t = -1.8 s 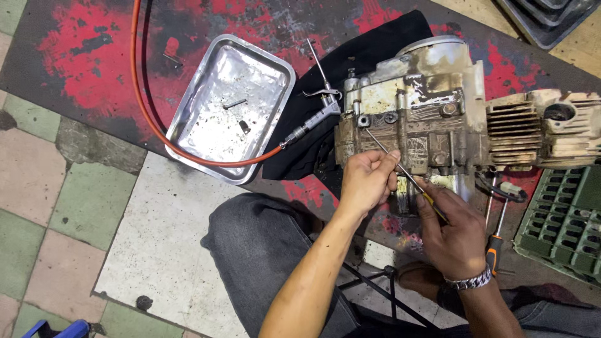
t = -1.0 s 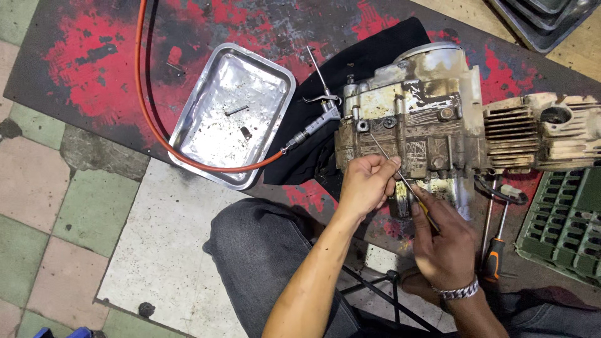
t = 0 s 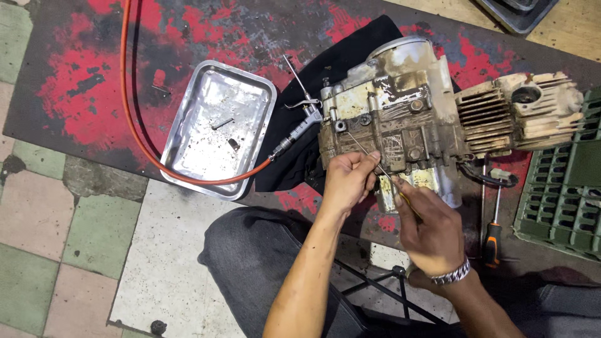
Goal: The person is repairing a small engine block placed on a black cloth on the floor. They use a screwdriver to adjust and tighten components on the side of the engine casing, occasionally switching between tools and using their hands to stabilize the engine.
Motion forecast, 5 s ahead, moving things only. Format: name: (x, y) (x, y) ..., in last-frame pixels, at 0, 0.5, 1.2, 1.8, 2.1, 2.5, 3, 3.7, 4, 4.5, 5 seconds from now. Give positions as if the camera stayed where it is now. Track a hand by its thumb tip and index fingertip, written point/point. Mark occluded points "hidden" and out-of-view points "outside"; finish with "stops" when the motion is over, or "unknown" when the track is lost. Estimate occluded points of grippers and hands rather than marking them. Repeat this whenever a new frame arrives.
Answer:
yellow-handled screwdriver: (390, 177) (388, 175) (388, 174) (385, 173) (385, 177) (379, 172) (389, 185) (400, 167) (399, 150) stops
left hand: (377, 152)/(373, 175) (373, 149)/(372, 170) (376, 153)/(371, 173) (373, 151)/(370, 172) (373, 154)/(368, 174) (369, 149)/(370, 171) (383, 157)/(388, 180) (396, 140)/(396, 162) (395, 129)/(389, 151) (395, 123)/(387, 146) (396, 124)/(388, 146)
right hand: (397, 198)/(398, 178) (397, 194)/(392, 173) (400, 194)/(396, 174) (397, 194)/(394, 174) (394, 200)/(393, 183) (387, 195)/(382, 172) (393, 215)/(401, 193) (401, 185)/(402, 162) (394, 180)/(400, 156) (394, 175)/(400, 145) (397, 173)/(400, 149)

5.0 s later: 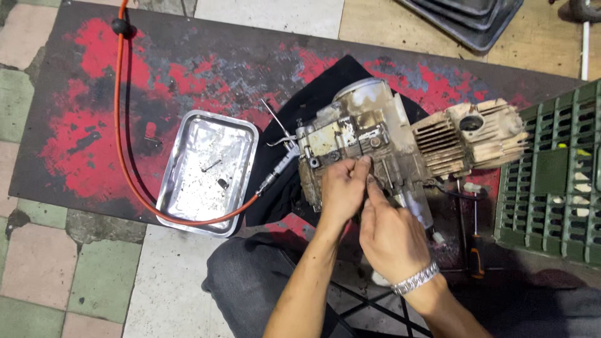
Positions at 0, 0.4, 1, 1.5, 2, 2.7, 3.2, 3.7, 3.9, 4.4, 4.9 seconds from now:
yellow-handled screwdriver: (370, 177) (362, 169) (364, 168) (366, 167) (363, 166) (360, 172) (352, 167) (342, 172) (337, 175) (342, 181) (375, 205)
left hand: (367, 155)/(364, 174) (358, 149)/(358, 169) (361, 152)/(362, 171) (364, 150)/(365, 169) (360, 149)/(365, 169) (356, 152)/(361, 173) (349, 149)/(355, 170) (343, 150)/(346, 167) (341, 151)/(345, 165) (345, 159)/(347, 177) (373, 185)/(366, 206)
right hand: (368, 203)/(371, 179) (362, 195)/(364, 172) (362, 205)/(366, 174) (360, 201)/(365, 175) (358, 197)/(362, 169) (355, 200)/(359, 175) (350, 196)/(351, 168) (325, 206)/(338, 214) (314, 210)/(328, 218) (327, 216)/(343, 204) (370, 240)/(376, 204)

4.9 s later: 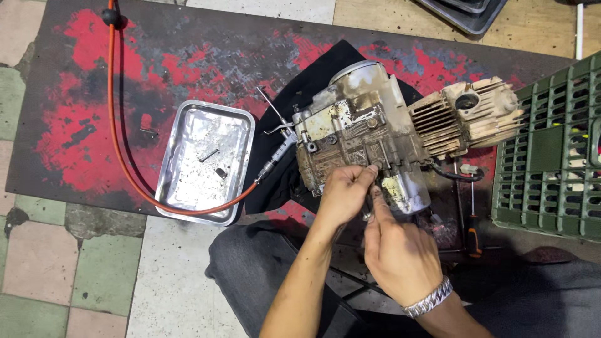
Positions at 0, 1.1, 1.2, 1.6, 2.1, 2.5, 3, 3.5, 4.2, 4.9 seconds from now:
yellow-handled screwdriver: (376, 188) (408, 197) (388, 201) (378, 192) (393, 212) (389, 201) (375, 200) (384, 209) (389, 232) (371, 224)
left hand: (373, 168)/(367, 190) (395, 165)/(398, 180) (382, 165)/(384, 186) (379, 165)/(384, 189) (385, 174)/(387, 200) (384, 175)/(378, 201) (373, 177)/(370, 201) (380, 179)/(378, 199) (388, 196)/(382, 216) (381, 201)/(367, 211)
right hand: (372, 222)/(377, 187) (396, 220)/(401, 195) (386, 218)/(389, 193) (380, 218)/(383, 190) (388, 228)/(390, 203) (387, 229)/(389, 202) (381, 231)/(382, 206) (384, 229)/(387, 203) (386, 248)/(391, 221) (360, 242)/(357, 248)

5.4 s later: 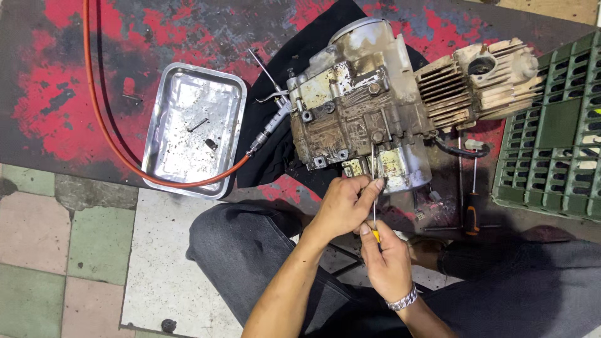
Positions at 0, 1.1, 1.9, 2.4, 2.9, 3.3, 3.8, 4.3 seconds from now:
yellow-handled screwdriver: (375, 214) (367, 204) (388, 206) (382, 195) (384, 181) (400, 198) (397, 202) (394, 208)
left hand: (380, 183)/(365, 199) (374, 167)/(367, 191) (393, 174)/(385, 196) (389, 167)/(380, 188) (390, 147)/(385, 171) (400, 162)/(397, 187) (402, 167)/(392, 188) (398, 172)/(390, 193)
right hand: (362, 228)/(357, 236) (355, 217)/(347, 227) (389, 221)/(376, 230) (379, 212)/(370, 221) (381, 196)/(372, 200) (398, 209)/(396, 202) (396, 211)/(384, 215) (390, 217)/(378, 219)

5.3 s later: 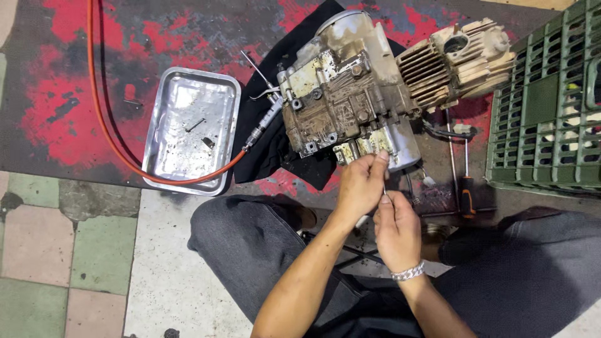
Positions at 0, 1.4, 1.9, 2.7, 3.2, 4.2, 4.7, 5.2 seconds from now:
yellow-handled screwdriver: (384, 190) (392, 175) (410, 161) (403, 173) (398, 181) (372, 165) (371, 185) (397, 168)
left hand: (386, 154)/(384, 175) (386, 149)/(388, 168) (397, 138)/(397, 159) (347, 135)/(361, 131) (391, 157)/(388, 178) (369, 141)/(365, 162) (370, 149)/(364, 165) (382, 135)/(382, 155)
right hand: (383, 197)/(374, 204) (395, 183)/(392, 193) (419, 165)/(416, 182) (359, 168)/(364, 154) (404, 193)/(400, 183) (374, 175)/(373, 178) (374, 209)/(369, 206) (408, 176)/(399, 179)

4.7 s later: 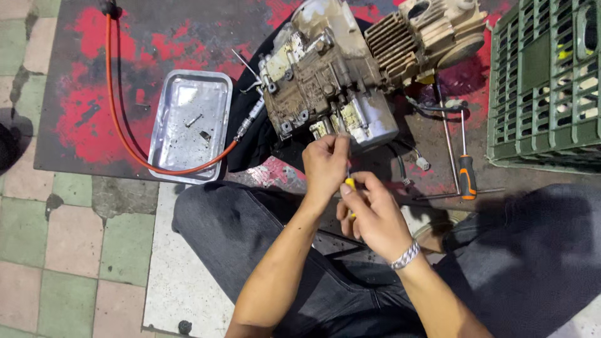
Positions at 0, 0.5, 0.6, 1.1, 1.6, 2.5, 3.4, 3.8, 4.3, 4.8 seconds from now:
yellow-handled screwdriver: (347, 169) (373, 149) (387, 151) (383, 152) (356, 156) (353, 154) (358, 151) (358, 164) (364, 159) (361, 157)
left hand: (345, 132)/(345, 152) (357, 117)/(362, 139) (366, 127)/(371, 150) (368, 122)/(378, 142) (352, 124)/(353, 147) (357, 121)/(354, 141) (364, 118)/(356, 135) (361, 128)/(355, 144) (362, 122)/(357, 139) (360, 123)/(354, 143)
right hand: (347, 191)/(345, 190) (378, 153)/(372, 159) (398, 158)/(394, 158) (389, 159)/(386, 159) (360, 170)/(356, 171) (353, 166)/(345, 175) (354, 161)/(344, 165) (354, 174)/(348, 185) (366, 165)/(360, 176) (362, 166)/(357, 179)

